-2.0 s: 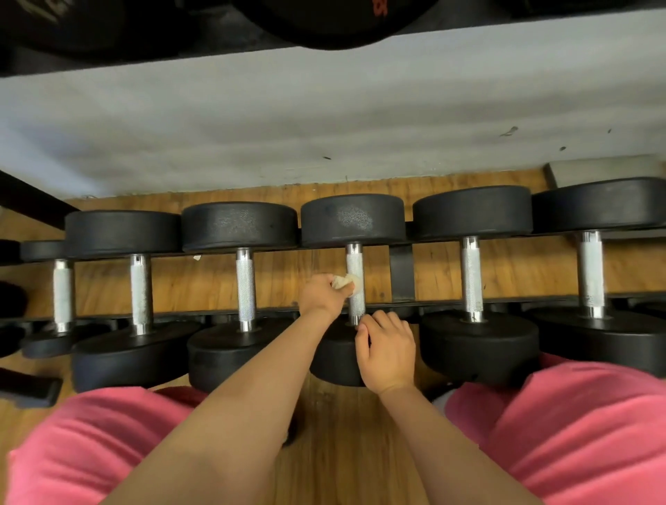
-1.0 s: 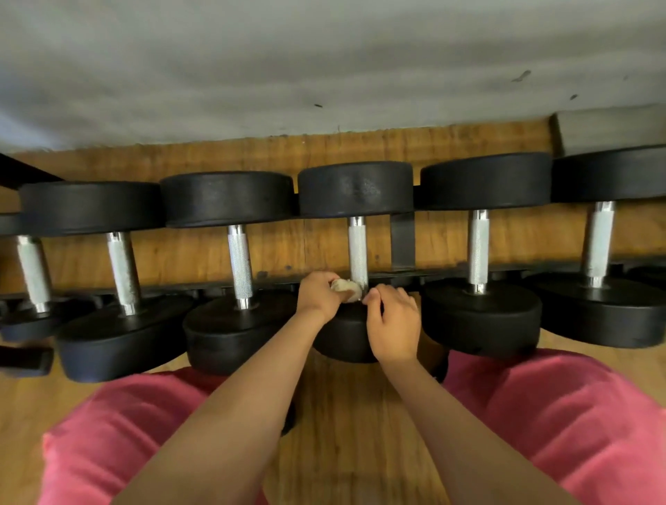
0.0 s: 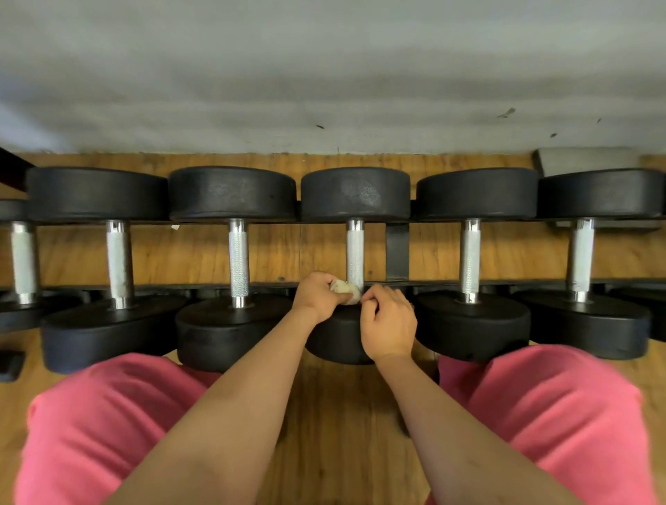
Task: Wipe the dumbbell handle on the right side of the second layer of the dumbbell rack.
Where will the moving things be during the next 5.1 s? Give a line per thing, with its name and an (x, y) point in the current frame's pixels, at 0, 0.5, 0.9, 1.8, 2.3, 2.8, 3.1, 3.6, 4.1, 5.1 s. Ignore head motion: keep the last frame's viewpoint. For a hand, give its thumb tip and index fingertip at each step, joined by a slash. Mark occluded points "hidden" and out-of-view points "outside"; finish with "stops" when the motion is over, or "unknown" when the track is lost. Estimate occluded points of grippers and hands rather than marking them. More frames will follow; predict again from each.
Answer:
crumpled off-white wipe: (347, 291) (346, 290) (340, 286) (342, 259) (356, 283) (354, 298) (364, 280) (500, 279) (545, 281) (485, 232)
left hand: (351, 296)/(346, 297) (351, 298)/(346, 298) (347, 292)/(343, 294) (350, 261)/(351, 263) (364, 289)/(363, 290) (364, 301)/(360, 289) (377, 283)/(369, 282) (367, 286)/(358, 245) (411, 313)/(403, 257) (394, 297)/(375, 272)
right hand: (373, 298)/(364, 304) (374, 296)/(363, 303) (375, 296)/(363, 303) (375, 296)/(363, 302) (370, 296)/(367, 304) (363, 281)/(360, 268) (367, 280)/(367, 275) (500, 284)/(510, 264) (547, 282)/(557, 278) (494, 237)/(493, 231)

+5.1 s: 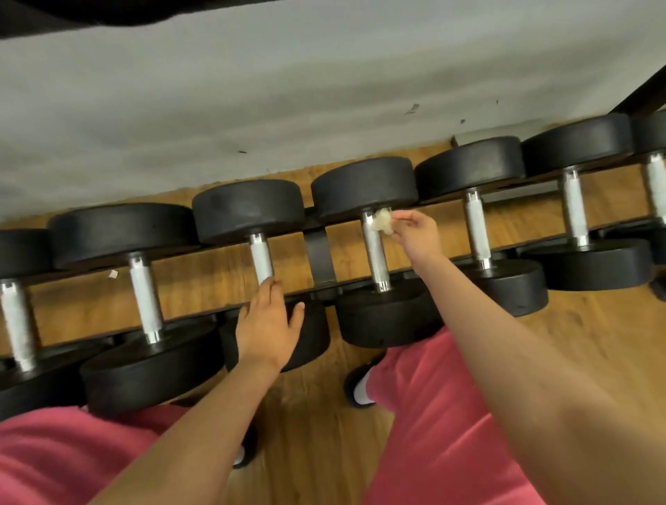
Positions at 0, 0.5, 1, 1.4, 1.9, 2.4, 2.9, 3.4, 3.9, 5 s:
left hand: (300, 300)/(282, 280) (294, 306)/(291, 309) (293, 307)/(290, 314) stops
right hand: (391, 224)/(388, 219) (377, 224)/(373, 223) (398, 218)/(397, 217) (389, 216)/(377, 218) (366, 216)/(365, 224) (375, 214)/(374, 220) (379, 212)/(382, 219) (379, 223)/(378, 216) (371, 223)/(370, 222) (369, 226)/(373, 227)

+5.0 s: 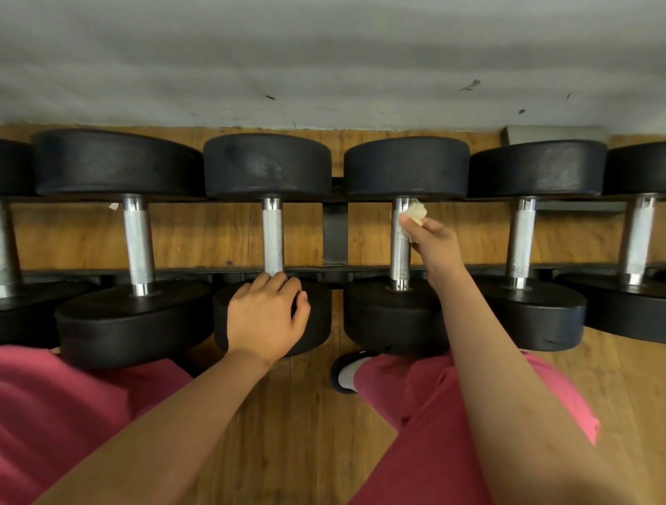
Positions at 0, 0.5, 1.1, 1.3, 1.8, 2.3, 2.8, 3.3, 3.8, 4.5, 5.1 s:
crumpled off-white wipe: (414, 213) (418, 234) (412, 250) (417, 263) (411, 270) (412, 275) (412, 276) (414, 270) (418, 249) (425, 209) (421, 204)
right hand: (401, 215)/(404, 216) (408, 231)/(410, 231) (395, 243)/(400, 244) (403, 257)/(405, 264) (400, 270)/(404, 270) (399, 286)/(405, 277) (409, 284)/(406, 273) (403, 277)/(405, 272) (406, 254)/(407, 249) (411, 215)/(413, 205) (411, 203)/(407, 209)

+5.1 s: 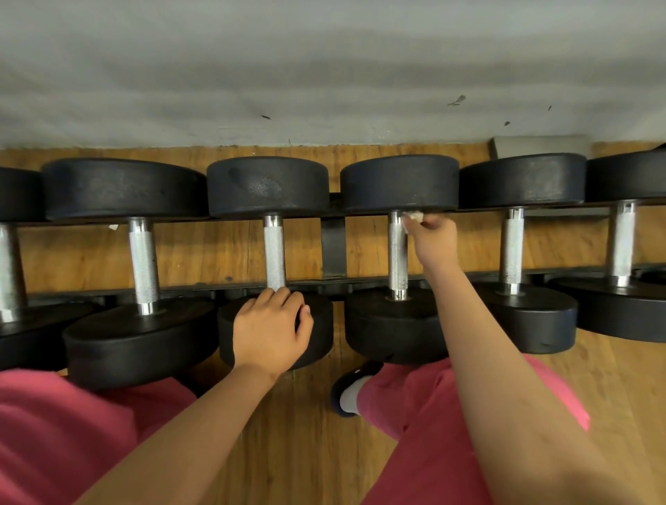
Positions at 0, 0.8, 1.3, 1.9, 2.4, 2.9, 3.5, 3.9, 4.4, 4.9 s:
crumpled off-white wipe: (415, 217) (415, 225) (411, 266) (404, 287) (384, 289) (396, 288) (364, 262) (374, 225) (380, 224) (379, 220)
left hand: (300, 304)/(294, 312) (300, 303)/(295, 311) (300, 304)/(295, 313) (305, 302)/(299, 313) (356, 281)/(367, 260) (397, 294)/(406, 277) (358, 259)/(359, 254) (376, 236)/(368, 227) (384, 226)/(379, 224) (398, 218)/(391, 220)
right hand: (406, 216)/(401, 222) (401, 227)/(399, 234) (411, 267)/(404, 267) (403, 291)/(414, 287) (385, 306)/(375, 291) (390, 294)/(403, 277) (419, 300)/(412, 306) (417, 300)/(409, 300) stops

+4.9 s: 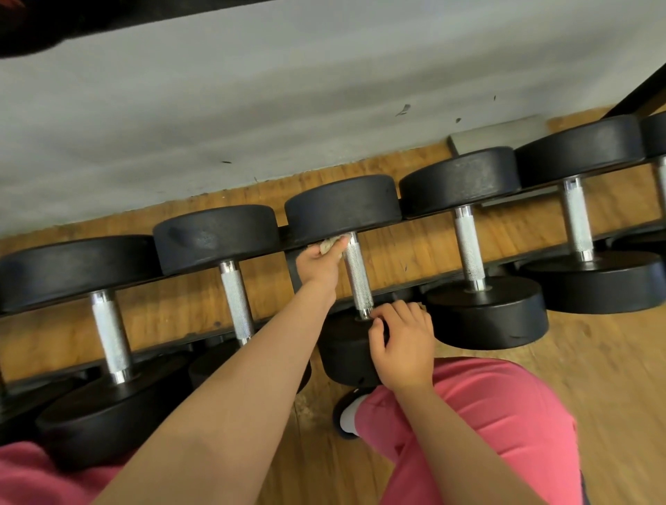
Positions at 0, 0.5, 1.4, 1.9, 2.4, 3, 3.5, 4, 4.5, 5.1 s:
crumpled off-white wipe: (331, 245) (343, 245) (335, 255) (343, 249) (340, 255) (333, 250) (339, 248) (340, 249) (338, 247) (328, 255)
left hand: (349, 239)/(342, 242) (357, 240)/(349, 243) (344, 257)/(329, 253) (359, 242)/(356, 250) (347, 247)/(352, 266) (344, 244)/(349, 255) (355, 246)/(348, 247) (354, 247)/(348, 249) (352, 245)/(342, 245) (343, 251)/(332, 252)

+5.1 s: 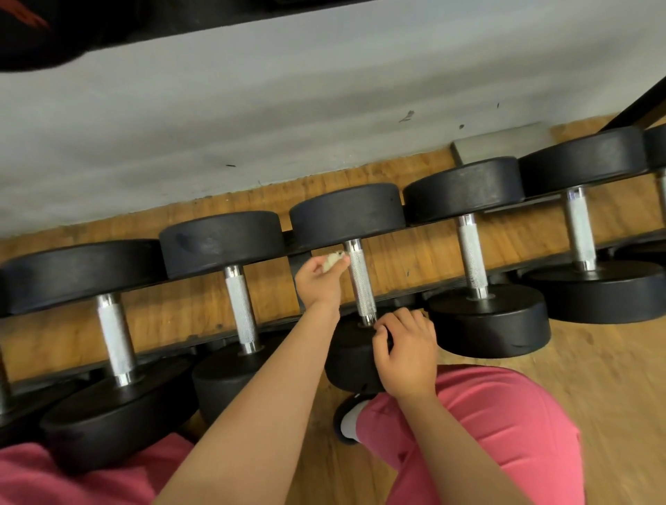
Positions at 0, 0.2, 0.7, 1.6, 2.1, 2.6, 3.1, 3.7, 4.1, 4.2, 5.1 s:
crumpled off-white wipe: (332, 261) (341, 282) (349, 280) (347, 260) (344, 260) (348, 264) (347, 284) (350, 314) (358, 313) (357, 314) (354, 295)
left hand: (347, 257)/(336, 258) (355, 279)/(340, 278) (341, 279)/(348, 274) (356, 257)/(345, 253) (356, 256)/(350, 255) (362, 259)/(353, 259) (361, 283)/(354, 283) (366, 321)/(351, 308) (376, 320)/(356, 306) (374, 322)/(355, 307) (357, 296)/(348, 291)

